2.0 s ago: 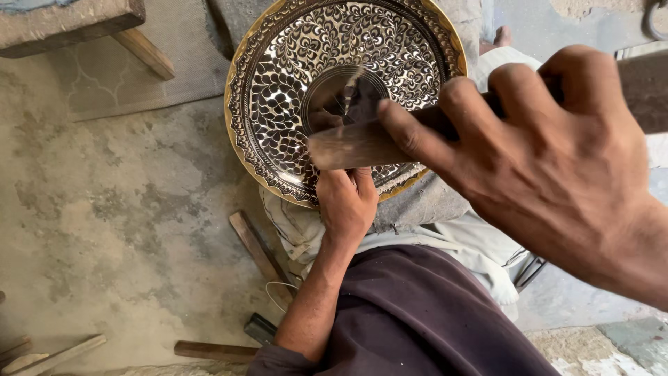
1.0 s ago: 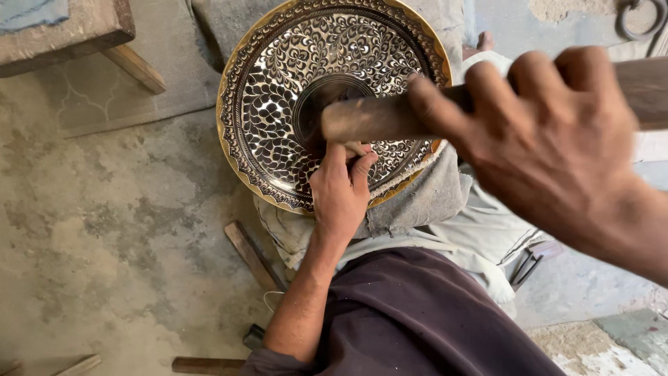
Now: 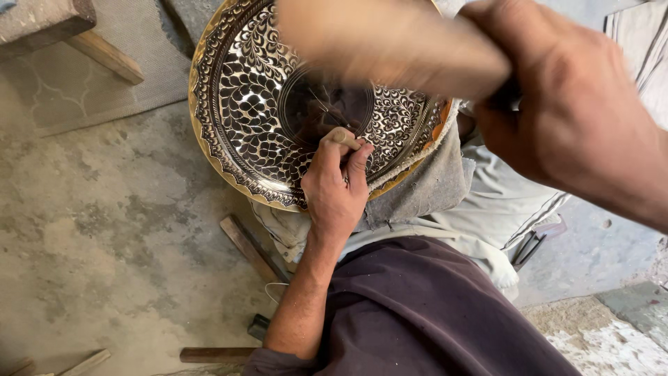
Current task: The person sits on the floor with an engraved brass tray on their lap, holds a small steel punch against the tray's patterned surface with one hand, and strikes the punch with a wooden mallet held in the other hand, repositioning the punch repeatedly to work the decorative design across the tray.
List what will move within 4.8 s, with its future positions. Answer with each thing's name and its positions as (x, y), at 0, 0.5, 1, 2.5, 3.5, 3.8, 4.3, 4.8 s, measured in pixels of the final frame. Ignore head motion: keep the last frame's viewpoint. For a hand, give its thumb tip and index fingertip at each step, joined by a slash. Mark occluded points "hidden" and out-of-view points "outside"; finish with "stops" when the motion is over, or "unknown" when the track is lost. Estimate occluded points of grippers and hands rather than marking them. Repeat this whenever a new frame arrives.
wooden stick mallet: (496, 71) (480, 67) (472, 80) (512, 83) (510, 95) (529, 99) (517, 99) (511, 87)
small steel punch: (350, 141) (346, 140) hidden (374, 142) (364, 157) (366, 153) (372, 152) (377, 152)
left hand: (371, 145)/(357, 147) (365, 143)/(351, 145) (362, 146)/(349, 137) (390, 154)/(375, 145) (382, 168)/(367, 155) (383, 165)/(370, 149) (385, 164)/(374, 147) (389, 165)/(376, 146)
right hand: (492, 90)/(464, 40) (479, 81)/(439, 36) (476, 96)/(444, 41) (510, 100)/(516, 66) (513, 128)/(487, 87) (516, 120)/(491, 68) (510, 109)/(487, 74) (519, 129)/(494, 92)

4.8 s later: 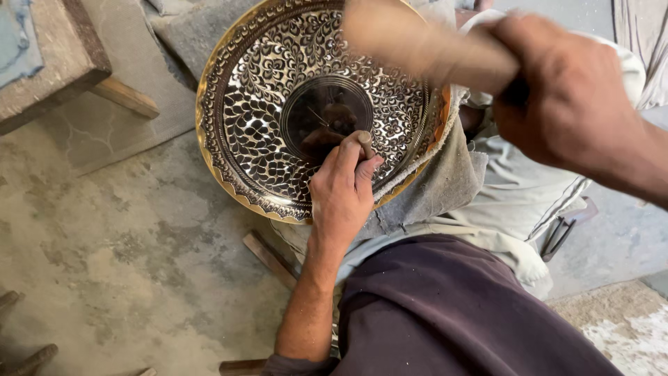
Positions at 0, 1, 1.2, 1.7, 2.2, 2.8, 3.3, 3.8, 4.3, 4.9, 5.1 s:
wooden stick mallet: (491, 65) (535, 99) (511, 105) (538, 75) (515, 108) (555, 92) (529, 137) (573, 147) (615, 189) (601, 225) (626, 225)
small steel punch: (366, 145) (373, 150) (374, 152) (378, 143) (377, 142) (384, 140) (389, 146) (421, 148) (368, 185) (292, 326) (311, 337)
left hand: (379, 157)/(365, 139) (381, 166)/(375, 139) (383, 164)/(373, 142) (382, 163)/(380, 132) (382, 160)/(377, 131) (382, 159)/(384, 127) (392, 161)/(390, 133) (395, 158)/(421, 132) (393, 190)/(389, 172) (313, 325)/(288, 316) (332, 338)/(306, 322)
right hand: (505, 105)/(474, 72) (517, 125)/(515, 69) (521, 123)/(511, 71) (517, 118)/(516, 64) (511, 118)/(505, 67) (529, 130)/(530, 72) (534, 138)/(517, 101) (529, 172)/(548, 137) (596, 213)/(621, 170) (572, 232)/(599, 203) (593, 233)/(613, 208)

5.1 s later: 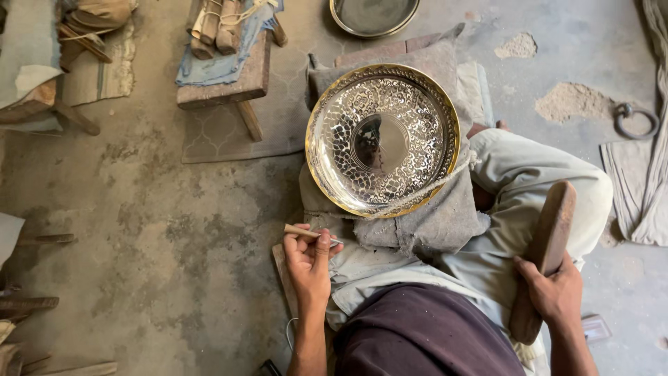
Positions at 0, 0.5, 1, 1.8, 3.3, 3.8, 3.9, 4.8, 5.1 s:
wooden stick mallet: (544, 261) (555, 222) (549, 178) (469, 94) (449, 112) (457, 99) (452, 110) (421, 63) (399, 38)
small steel punch: (311, 234) (309, 190) (332, 111) (376, 109) (375, 111) (380, 107) (380, 107) (337, 129) (336, 137)
left hand: (324, 236)/(311, 227) (324, 188)/(306, 181) (344, 106)/(335, 108) (374, 120)/(376, 99) (374, 118)/(377, 100) (376, 116)/(381, 99) (376, 117)/(381, 98) (347, 124)/(340, 126) (346, 136)/(342, 140)
right hand: (519, 259)/(538, 252) (530, 222)/(543, 221) (522, 179)/(539, 176) (465, 111)/(466, 73) (451, 118)/(444, 89) (451, 111)/(455, 79) (453, 120)/(451, 88) (430, 73)/(413, 42) (375, 54)/(361, 42)

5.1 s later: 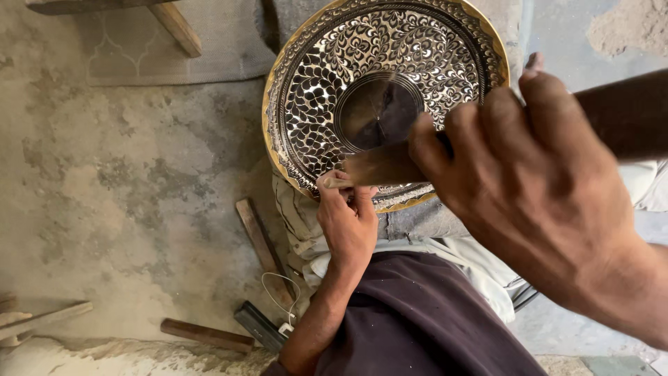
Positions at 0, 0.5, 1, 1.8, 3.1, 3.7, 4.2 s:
wooden stick mallet: (532, 136) (498, 149) (498, 168) (462, 128) (477, 135) (480, 141) (473, 147)
left hand: (360, 186)/(352, 187) (367, 184)/(361, 191) (362, 189)/(352, 170) (362, 177)/(353, 176) (360, 173)/(349, 167) (357, 174)/(348, 169) (351, 172)/(348, 156)
right hand: (460, 139)/(434, 103) (414, 165)/(381, 113) (491, 173)/(431, 109) (435, 139)/(377, 91) (460, 152)/(401, 123) (458, 148)/(412, 102) (455, 157)/(415, 115)

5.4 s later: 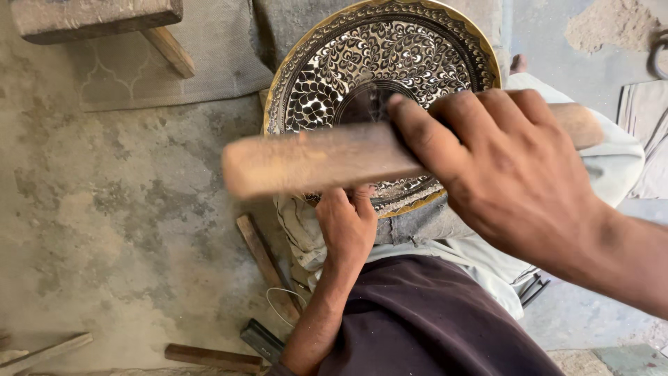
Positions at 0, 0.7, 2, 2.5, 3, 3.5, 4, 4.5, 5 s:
wooden stick mallet: (417, 147) (537, 163) (551, 119) (549, 118) (552, 123) (552, 124) (551, 128) (529, 126) (555, 127)
small steel punch: hidden (376, 168) (390, 164) (390, 163) (389, 163) (390, 163) (393, 163) (388, 154) (385, 156)
left hand: (365, 179)/(358, 189) (393, 176)/(381, 170) (409, 170)/(395, 166) (406, 172)/(393, 163) (404, 171)/(393, 161) (402, 167)/(395, 161) (402, 165)/(396, 153) (396, 161)/(394, 147) (397, 158)/(392, 151)
right hand: (449, 150)/(408, 109) (531, 176)/(524, 121) (515, 141)/(505, 99) (512, 133)/(502, 82) (512, 138)/(500, 83) (516, 137)/(493, 85) (513, 142)/(499, 78) (509, 139)/(491, 80) (512, 139)/(488, 85)

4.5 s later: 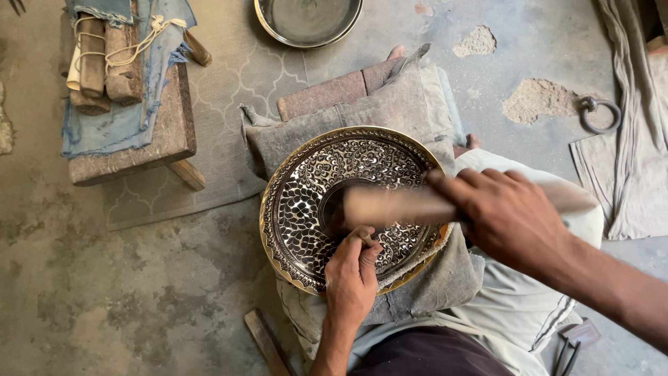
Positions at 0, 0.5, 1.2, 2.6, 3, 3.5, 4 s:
wooden stick mallet: (470, 202) (491, 200) (482, 205) (474, 207) (479, 210) (475, 208) (471, 210)
right hand: (459, 213)/(430, 172) (462, 213)/(431, 174) (479, 236)/(473, 177) (481, 223)/(443, 180) (493, 221)/(452, 182) (496, 224)/(460, 182) (489, 228)/(455, 197)

